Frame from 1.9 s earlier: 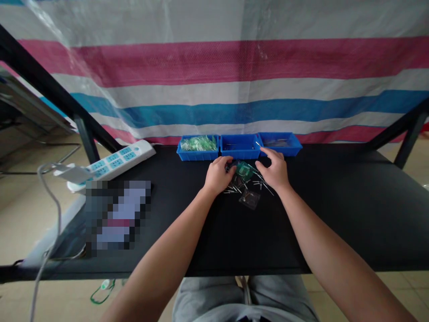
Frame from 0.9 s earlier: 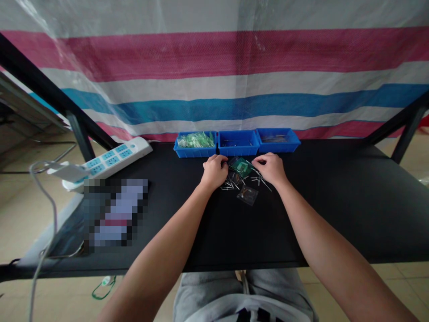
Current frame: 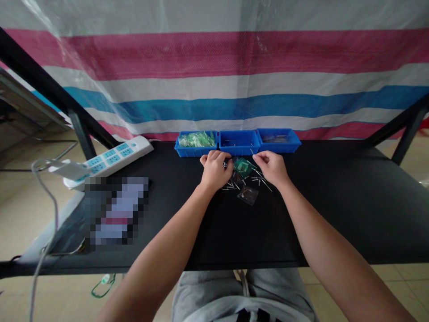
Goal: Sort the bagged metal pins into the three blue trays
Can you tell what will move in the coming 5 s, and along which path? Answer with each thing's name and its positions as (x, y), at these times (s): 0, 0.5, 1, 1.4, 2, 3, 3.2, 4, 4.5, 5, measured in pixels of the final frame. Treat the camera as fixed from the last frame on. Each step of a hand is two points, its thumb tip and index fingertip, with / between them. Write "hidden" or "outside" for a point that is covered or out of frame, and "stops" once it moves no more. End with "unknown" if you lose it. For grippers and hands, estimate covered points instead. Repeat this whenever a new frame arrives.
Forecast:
thin metal pin: (253, 152) (246, 156) (245, 161) (243, 161) (243, 162) hidden hidden hidden hidden hidden
left hand: (230, 161)/(231, 159) (247, 173)/(247, 162) (240, 165)/(242, 164) (240, 165)/(237, 176) (239, 163)/(235, 174) (224, 159)/(226, 158) (224, 162)/(227, 160) (224, 162)/(227, 162) (226, 159)/(229, 160) (241, 169)/(241, 165)
right hand: (253, 156)/(254, 160) (244, 161)/(244, 166) (246, 162)/(250, 168) (245, 163)/(246, 165) (246, 164)/(248, 166) (258, 157)/(259, 144) (260, 157)/(258, 159) (260, 171)/(258, 173) (260, 172)/(259, 174) (251, 165)/(248, 164)

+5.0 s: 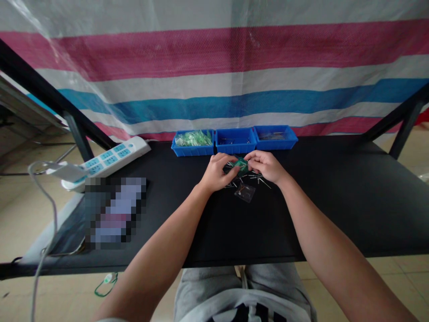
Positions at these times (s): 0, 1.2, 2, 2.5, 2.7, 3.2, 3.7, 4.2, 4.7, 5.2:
clear bag with brown parts: (245, 192) (245, 192) (245, 192) (245, 192) (245, 192) (246, 192) (243, 179) stops
thin metal pin: (242, 160) (239, 158) (249, 142) hidden hidden hidden hidden hidden hidden hidden
thin metal pin: hidden hidden hidden hidden hidden hidden hidden (247, 169) (240, 163) (239, 162)
long metal pin: hidden hidden (265, 183) (265, 183) (265, 183) (265, 183) (272, 185) (277, 199) stops
left hand: (238, 167)/(237, 163) (235, 160)/(229, 173) (226, 156)/(227, 158) (223, 159)/(223, 157) (225, 160)/(225, 159) (241, 192)/(236, 157) (243, 183)/(237, 159) (243, 182)/(236, 159) (239, 166)/(237, 165) (235, 162)/(235, 166)
right hand: (247, 163)/(245, 162) (245, 162)/(244, 158) (260, 155)/(256, 145) (259, 153)/(259, 141) (256, 158)/(258, 158) (252, 181)/(257, 174) (251, 174)/(250, 173) (249, 168)/(249, 170) (240, 163)/(242, 169) (242, 162)/(241, 164)

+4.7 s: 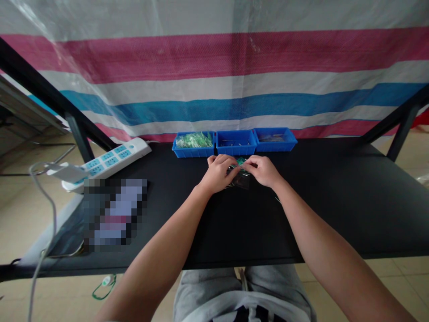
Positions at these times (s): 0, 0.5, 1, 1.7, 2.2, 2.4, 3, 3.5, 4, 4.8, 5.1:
thin metal pin: (241, 165) (239, 164) (240, 161) (246, 144) hidden hidden hidden hidden hidden hidden hidden
left hand: (240, 168)/(237, 167) (236, 164)/(235, 167) (234, 163)/(235, 165) (230, 160)/(231, 158) (228, 168)/(234, 165) (235, 171)/(237, 171) (233, 165)/(235, 167) (235, 166)/(236, 166) (237, 165)/(237, 165) (238, 166)/(234, 175) (238, 165)/(237, 164)
right hand: (241, 165)/(242, 170) (242, 164)/(241, 166) (243, 160)/(243, 168) (254, 160)/(251, 148) (253, 159)/(256, 142) (251, 161)/(250, 159) (243, 168)/(242, 169) (244, 162)/(245, 170) (243, 163)/(244, 171) (246, 164)/(243, 161) (248, 160)/(244, 157)

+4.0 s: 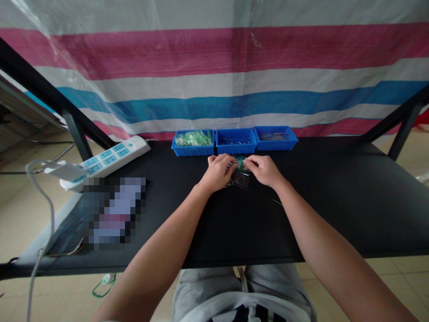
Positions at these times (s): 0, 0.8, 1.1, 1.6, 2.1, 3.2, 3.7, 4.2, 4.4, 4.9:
thin metal pin: hidden hidden hidden hidden hidden (223, 145) (235, 156) (240, 156) stops
left hand: (236, 164)/(237, 164) (238, 164)/(233, 174) (238, 164)/(237, 163) (232, 162)/(231, 153) (236, 169)/(238, 166) (222, 149)/(220, 140) (231, 152)/(229, 154) (240, 157)/(238, 156) (237, 158)/(236, 161) (238, 162)/(238, 159)
right hand: (243, 162)/(244, 170) (246, 163)/(243, 160) (248, 158)/(244, 156) (254, 156)/(254, 138) (284, 138)/(272, 135) (256, 148)/(250, 159) (240, 162)/(241, 164) (242, 160)/(242, 164) (242, 159)/(242, 166) (241, 163)/(239, 163)

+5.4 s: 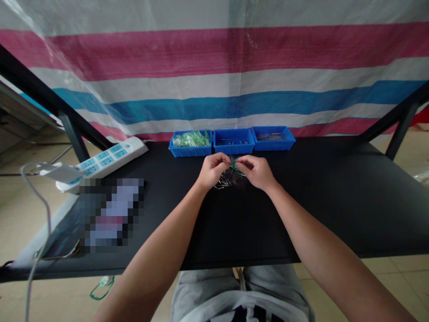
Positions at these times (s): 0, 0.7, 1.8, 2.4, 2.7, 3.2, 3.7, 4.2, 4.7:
thin metal pin: hidden hidden hidden (233, 164) (235, 165) (234, 161) (235, 159) (225, 141) hidden
left hand: (229, 164)/(230, 165) (228, 161)/(222, 143) (222, 177)/(222, 174) (231, 166)/(231, 166) (235, 170)/(234, 167) (231, 163)/(230, 168) (231, 164)/(233, 162) (229, 158)/(225, 148) (217, 158)/(219, 148)
right hand: (236, 164)/(235, 163) (247, 154)/(245, 158) (252, 156)/(250, 159) (243, 160)/(242, 164) (233, 166)/(236, 173) (238, 163)/(236, 163) (240, 161)/(239, 164) (247, 153)/(247, 151) (250, 151)/(249, 153)

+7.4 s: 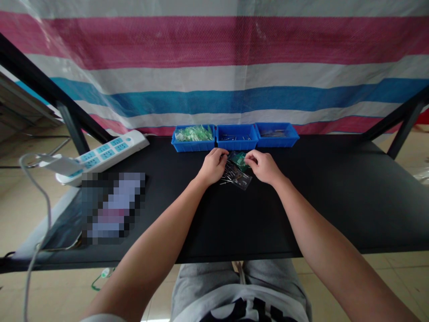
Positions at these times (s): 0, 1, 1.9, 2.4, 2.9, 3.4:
thin metal pin: (230, 155) (238, 155) (222, 133) hidden hidden hidden
left hand: (226, 156)/(229, 155) (235, 161)/(235, 158) (229, 153)/(226, 139) (220, 156)/(224, 151) (214, 159)/(220, 157) (217, 163)/(227, 157)
right hand: (245, 161)/(245, 163) (243, 156)/(241, 159) (250, 149)/(248, 152) (257, 149)/(254, 152) (253, 155)/(252, 159) (254, 158)/(252, 161)

